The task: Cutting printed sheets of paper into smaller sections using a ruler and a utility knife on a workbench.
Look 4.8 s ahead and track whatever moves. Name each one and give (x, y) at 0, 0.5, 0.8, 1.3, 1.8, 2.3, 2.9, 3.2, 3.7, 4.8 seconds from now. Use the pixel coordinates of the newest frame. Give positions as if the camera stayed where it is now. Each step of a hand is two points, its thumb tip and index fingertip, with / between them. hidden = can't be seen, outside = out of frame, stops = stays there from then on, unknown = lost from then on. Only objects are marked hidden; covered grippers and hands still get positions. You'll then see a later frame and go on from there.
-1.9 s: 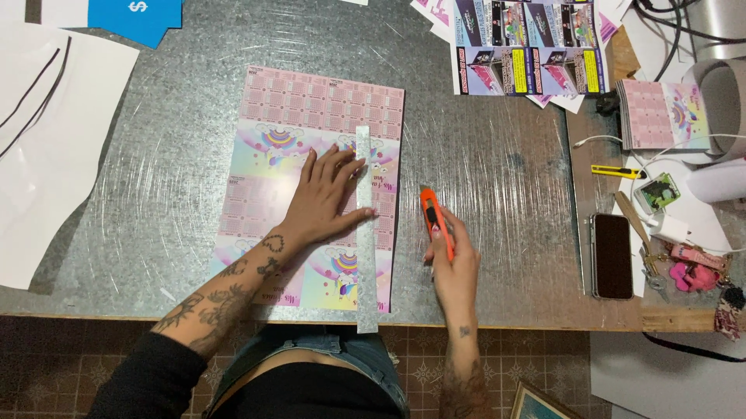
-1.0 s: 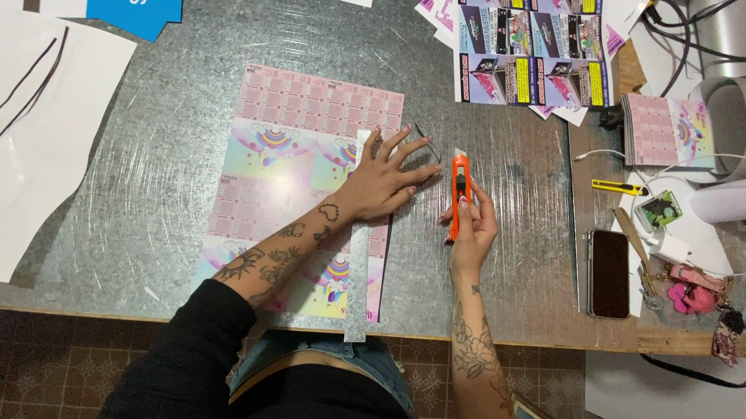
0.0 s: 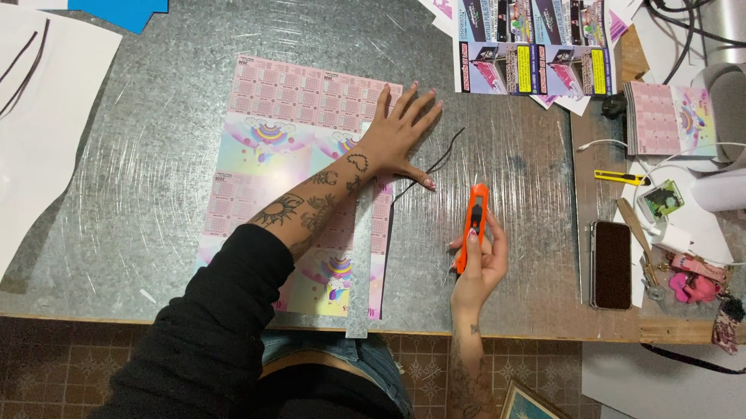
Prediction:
orange utility knife: (473, 225) (409, 235) (400, 201) (398, 202) (427, 210) (444, 242) (408, 214) (403, 210) (399, 211) (408, 210)
metal ruler strip: (361, 230) (361, 230) (361, 230) (361, 231) (361, 232) (361, 232) (361, 232) (361, 232) (365, 230) (381, 231)
left hand: (437, 190)/(442, 107) (422, 134)/(404, 62) (382, 140)/(383, 95) (365, 242)/(362, 178) (386, 219)/(398, 197) (448, 311)/(443, 269) (331, 237)/(328, 191) (346, 255)/(338, 195) (358, 248)/(357, 185) (382, 290)/(387, 190)
right hand: (474, 235)/(488, 214) (414, 258)/(417, 223) (404, 229)/(402, 194) (404, 231)/(404, 196) (428, 226)/(433, 198) (448, 262)/(455, 228) (413, 237)/(417, 207) (405, 232)/(410, 206) (400, 231)/(406, 207) (412, 229)/(410, 207)

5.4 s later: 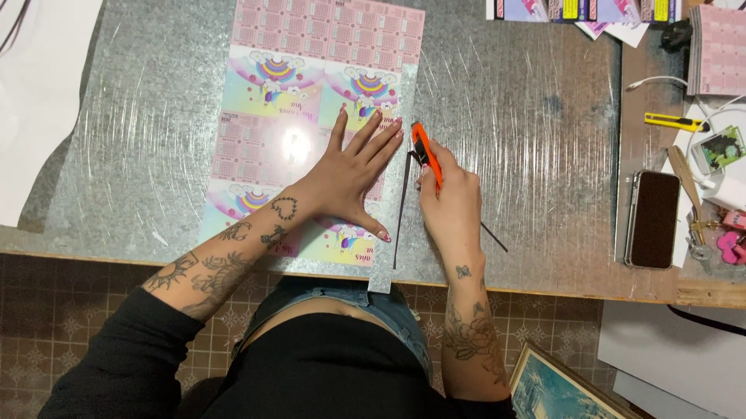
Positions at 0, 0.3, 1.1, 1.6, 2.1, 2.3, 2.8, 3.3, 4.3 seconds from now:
orange utility knife: (425, 155) (422, 154) (423, 155) (424, 153) (413, 149) (414, 151) (407, 170) (403, 196) (394, 291)
left hand: (394, 242)/(401, 136) (394, 243)/(402, 136) (394, 242)/(402, 136) (391, 242)/(402, 136) (382, 234)/(402, 145) (384, 234)/(394, 151) (381, 224)/(397, 151) (383, 237)/(404, 141) (385, 244)/(404, 140)
right hand: (430, 172)/(430, 148) (427, 178)/(427, 149) (428, 175)/(428, 150) (429, 173)/(429, 146) (416, 175)/(419, 143) (417, 180)/(422, 148) (409, 201)/(412, 170) (406, 228)/(412, 194) (391, 333)/(402, 295)

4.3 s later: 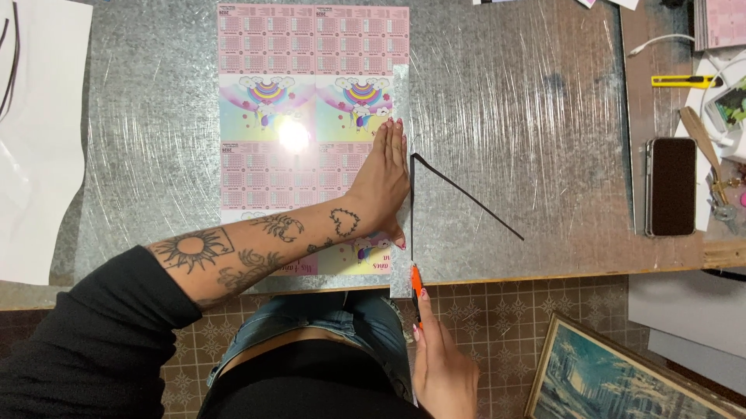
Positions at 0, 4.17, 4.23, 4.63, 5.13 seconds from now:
orange utility knife: (416, 293) (426, 293) (413, 310) (385, 292) (552, 311)
metal ruler strip: (401, 183) (394, 189) (394, 189) (392, 177) (483, 185)
thin black offcut strip: (415, 156) outside outside outside outside
left hand: (401, 246)/(406, 141) outside outside (202, 223)/(207, 245) (292, 289)/(288, 292)
right hand: (419, 335)/(425, 296) (417, 312)/(426, 283) (411, 314)/(418, 281) (385, 293)/(385, 269) (509, 295)/(510, 281)

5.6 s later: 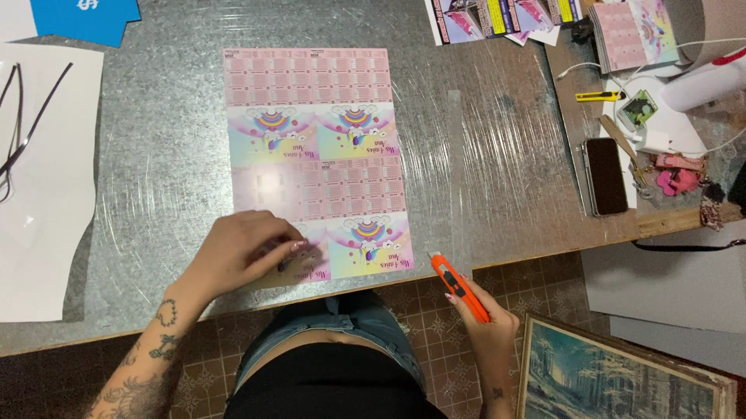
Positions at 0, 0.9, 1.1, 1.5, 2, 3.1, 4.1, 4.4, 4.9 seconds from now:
orange utility knife: (459, 287) (448, 296) (503, 321) (487, 313) (529, 235) (442, 225) (642, 188) (490, 105) (426, 126)
pink unicorn calendar sheet: (318, 159) (315, 165) (318, 166) (311, 160) (284, 32) (291, 166) (262, 212) (319, 224) (319, 207)
left hand: (299, 246)/(297, 245) (373, 228)/(406, 216) (370, 169)/(382, 146) (330, 68)/(342, 52) (127, 114)/(178, 80) (160, 251)/(169, 228) outside (161, 152)/(165, 154) (200, 146)/(193, 142)
right hand: (450, 298)/(463, 278) (440, 308)/(447, 295) (455, 320)/(486, 337) (452, 299)/(459, 319) (509, 216)/(508, 179) (419, 239)/(414, 244) (548, 213)/(579, 189) (461, 158)/(462, 119) (399, 126)/(378, 135)

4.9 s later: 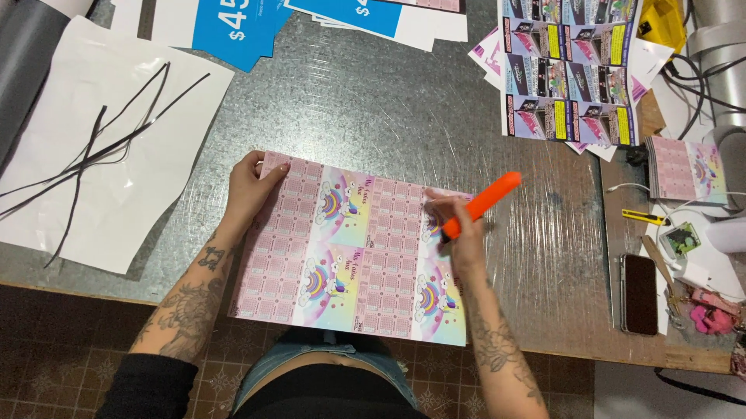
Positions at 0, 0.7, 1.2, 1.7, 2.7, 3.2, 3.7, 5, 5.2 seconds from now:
orange utility knife: (481, 205) (517, 225) (527, 347) (538, 355) (349, 321) (338, 370) (345, 376) (353, 387) (348, 385)
metal ruler strip: (499, 269) (499, 269) (499, 269) (503, 266) (348, 236) (360, 237) stops
pink unicorn calendar sheet: (361, 247) (365, 252) (383, 225) (371, 227) stops
left hand: (283, 168)/(278, 162) (279, 231)/(275, 206) (281, 193)/(278, 171) (285, 199)/(278, 183) (355, 238)/(364, 190) (362, 239)/(372, 178) (362, 233)/(374, 173) (355, 252)/(373, 168) (353, 253)/(374, 169)
right hand: (458, 198)/(437, 201) (495, 214)/(483, 205) (504, 339)/(505, 345) (498, 344)/(513, 340) (347, 326)/(349, 314) (336, 349)/(340, 323) (346, 354)/(346, 328) (348, 355)/(344, 334) (346, 356)/(341, 333)

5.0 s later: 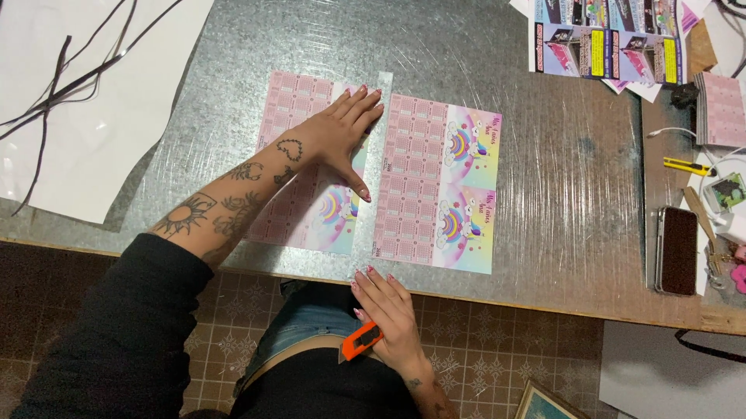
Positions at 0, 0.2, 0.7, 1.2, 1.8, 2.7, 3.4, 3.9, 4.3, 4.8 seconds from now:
orange utility knife: (362, 341) (358, 339) (348, 338) (347, 338) (349, 338) stops

